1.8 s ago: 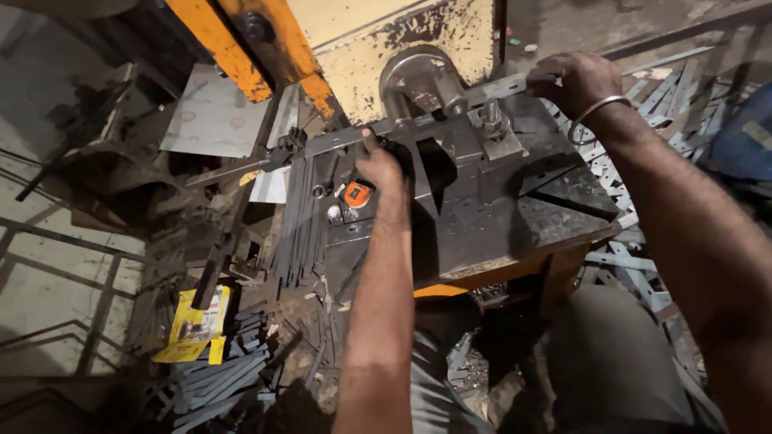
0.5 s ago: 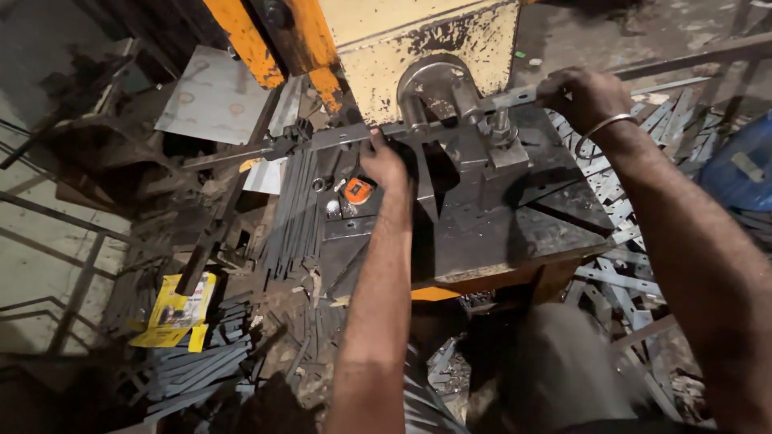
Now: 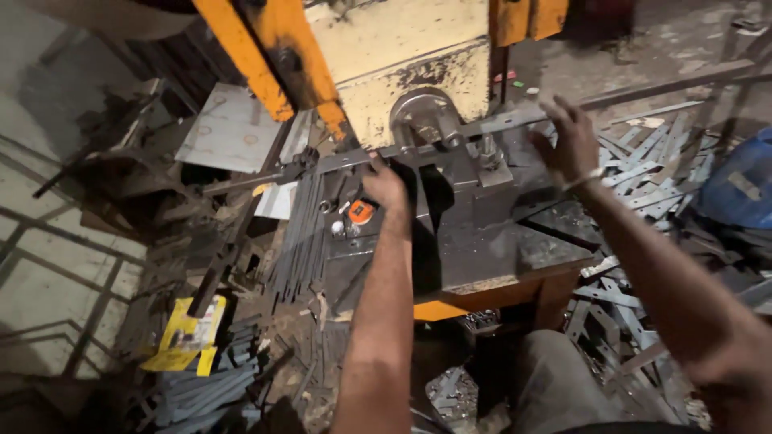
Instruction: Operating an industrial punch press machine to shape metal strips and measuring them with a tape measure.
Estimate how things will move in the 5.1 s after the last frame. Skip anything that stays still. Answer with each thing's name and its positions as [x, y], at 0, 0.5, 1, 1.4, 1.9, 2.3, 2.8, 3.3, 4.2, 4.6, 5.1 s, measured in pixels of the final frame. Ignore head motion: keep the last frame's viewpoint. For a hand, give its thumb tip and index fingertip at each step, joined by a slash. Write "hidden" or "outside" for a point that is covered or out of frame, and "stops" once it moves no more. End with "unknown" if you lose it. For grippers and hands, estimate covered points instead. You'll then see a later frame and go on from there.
punched grey metal strip: [432, 141] [427, 144] [377, 187] [334, 242] [376, 261] [381, 254] [375, 254] [380, 268] [395, 260] [389, 265] [391, 267]
left hand: [374, 150]/[373, 156] [371, 155]/[381, 158] [322, 215]/[326, 212] [268, 276]/[271, 262] [312, 267]/[317, 254] [319, 262]/[321, 250] [317, 268]/[306, 251] [332, 285]/[321, 274] [345, 283]/[351, 278] stops
right hand: [528, 136]/[536, 112] [500, 215]/[524, 190] [496, 215]/[515, 194] [498, 213]/[515, 197] [497, 216]/[523, 194] [493, 223]/[518, 199] [461, 274]/[475, 234] [458, 269]/[479, 242] [464, 266]/[472, 229] [465, 268]/[474, 238] [468, 265]/[483, 244]

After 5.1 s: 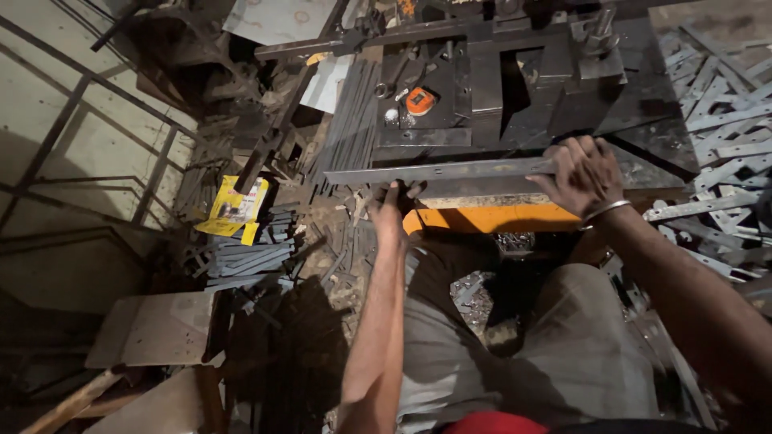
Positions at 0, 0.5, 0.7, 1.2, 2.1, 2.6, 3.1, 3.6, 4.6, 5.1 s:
punched grey metal strip: [444, 171] [460, 181] [495, 199] [546, 239] [689, 300] [685, 298] [702, 372] [615, 419] outside hidden
left hand: [394, 183]/[400, 183] [405, 200]/[405, 186] [433, 203]/[433, 177] [491, 224]/[493, 199] [606, 243]/[605, 250] [596, 244]/[601, 246] [539, 252]/[547, 247] [495, 260]/[504, 257] unknown
right hand: [532, 179]/[555, 158] [576, 172]/[590, 167] [625, 192]/[638, 189] [662, 277]/[672, 260] [743, 363]/outside [732, 356]/outside [681, 407]/[687, 425] outside outside outside

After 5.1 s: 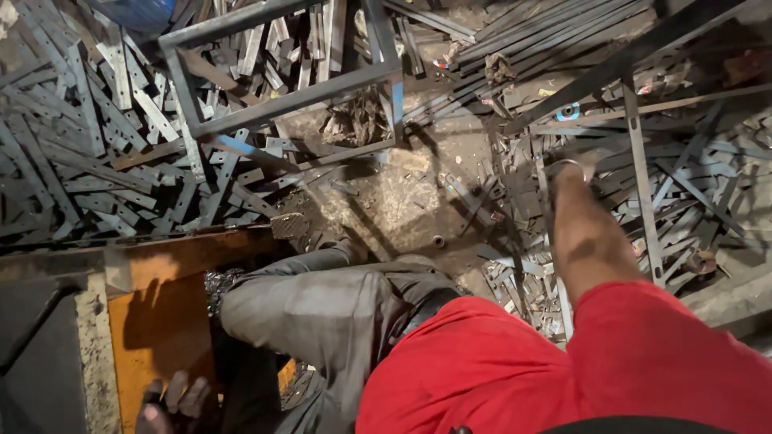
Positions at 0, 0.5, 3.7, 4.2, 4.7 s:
left hand: [145, 402]/[163, 378] outside outside outside outside
right hand: [522, 156]/[532, 156] [405, 217]/[415, 194] unknown

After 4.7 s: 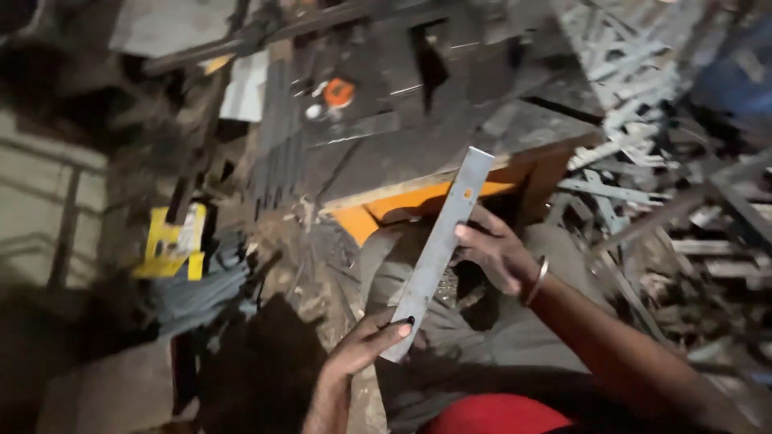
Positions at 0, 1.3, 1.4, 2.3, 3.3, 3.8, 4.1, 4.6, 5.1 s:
flat grey metal strip with hole: [438, 254] hidden hidden [471, 242] hidden hidden hidden hidden hidden
bunch of flat metal strips: hidden outside outside [303, 353] [495, 143] [379, 75] [379, 98] [391, 85] [390, 100]
left hand: [405, 328]/[415, 327] outside outside [315, 403]/[337, 365] [477, 243]/[464, 199] [416, 164]/[403, 133] [387, 167]/[381, 136] [414, 57]/[399, 31] [405, 59]/[385, 24]
right hand: [462, 227]/[448, 208] [304, 351]/[305, 362] [223, 399]/[231, 407] [461, 253]/[453, 264] [456, 199]/[462, 161] [373, 127]/[381, 88] [378, 150]/[388, 116] [381, 150]/[387, 112] [429, 79]/[429, 11]

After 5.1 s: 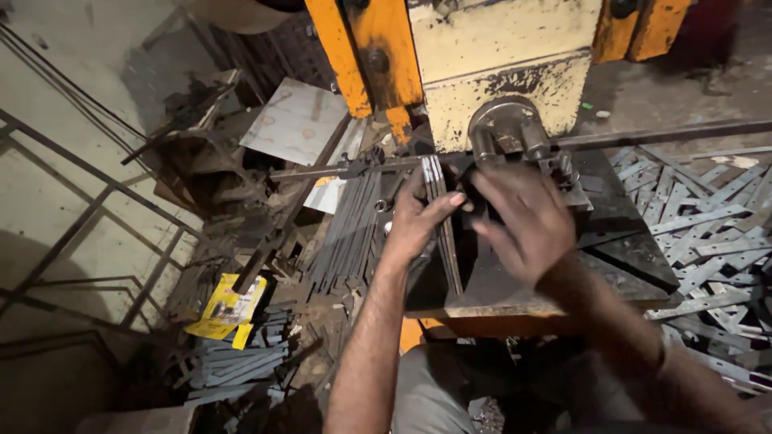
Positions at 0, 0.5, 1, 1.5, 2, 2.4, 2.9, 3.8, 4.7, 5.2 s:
bunch of flat metal strips: [443, 225] [442, 227] [439, 222] [437, 217] [436, 219] [437, 217] [433, 218] [424, 207] [423, 206] [431, 208]
flat grey metal strip with holes: hidden hidden hidden hidden hidden hidden hidden [472, 224] [532, 264] [532, 283]
left hand: [459, 197]/[446, 165] [457, 189]/[436, 149] [456, 185]/[445, 154] [454, 188]/[435, 148] [452, 187]/[440, 153] [453, 184]/[432, 144] [448, 184]/[439, 155] [434, 173]/[423, 152] [432, 173]/[408, 141] [444, 171]/[433, 149]
right hand: [476, 223]/[480, 174] [442, 182]/[425, 160] [435, 178]/[427, 156] [434, 174]/[429, 154] [432, 175]/[423, 149] [434, 173]/[428, 149] [435, 172]/[427, 151] [482, 201]/[522, 158] [509, 275]/[509, 230] [430, 233]/[440, 205]

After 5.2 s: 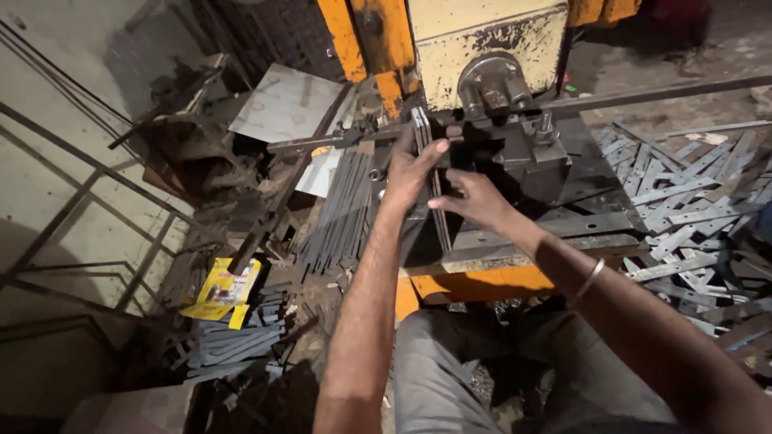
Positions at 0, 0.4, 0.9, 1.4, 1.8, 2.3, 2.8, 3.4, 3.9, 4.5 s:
bunch of flat metal strips: [433, 181] [432, 182] [432, 180] [435, 181] [436, 183] [434, 186] [435, 187] [422, 199] [397, 212] [406, 232]
brownish flat metal strip: hidden hidden hidden hidden hidden hidden hidden hidden [429, 198] [505, 233]
left hand: [446, 143]/[434, 123] [441, 144]/[439, 117] [437, 144]/[429, 122] [449, 141]/[439, 125] [447, 144]/[438, 119] [453, 145]/[435, 123] [445, 149]/[435, 130] [380, 165]/[411, 145] [315, 206]/[347, 172] [355, 227]/[326, 219]
right hand: [432, 206]/[441, 180] [433, 205]/[457, 190] [433, 203]/[453, 190] [437, 205]/[435, 181] [465, 128]/[456, 111] [437, 129]/[430, 121] [442, 140]/[432, 116] [439, 237]/[447, 213] [464, 234]/[471, 205] [531, 259]/[542, 236]

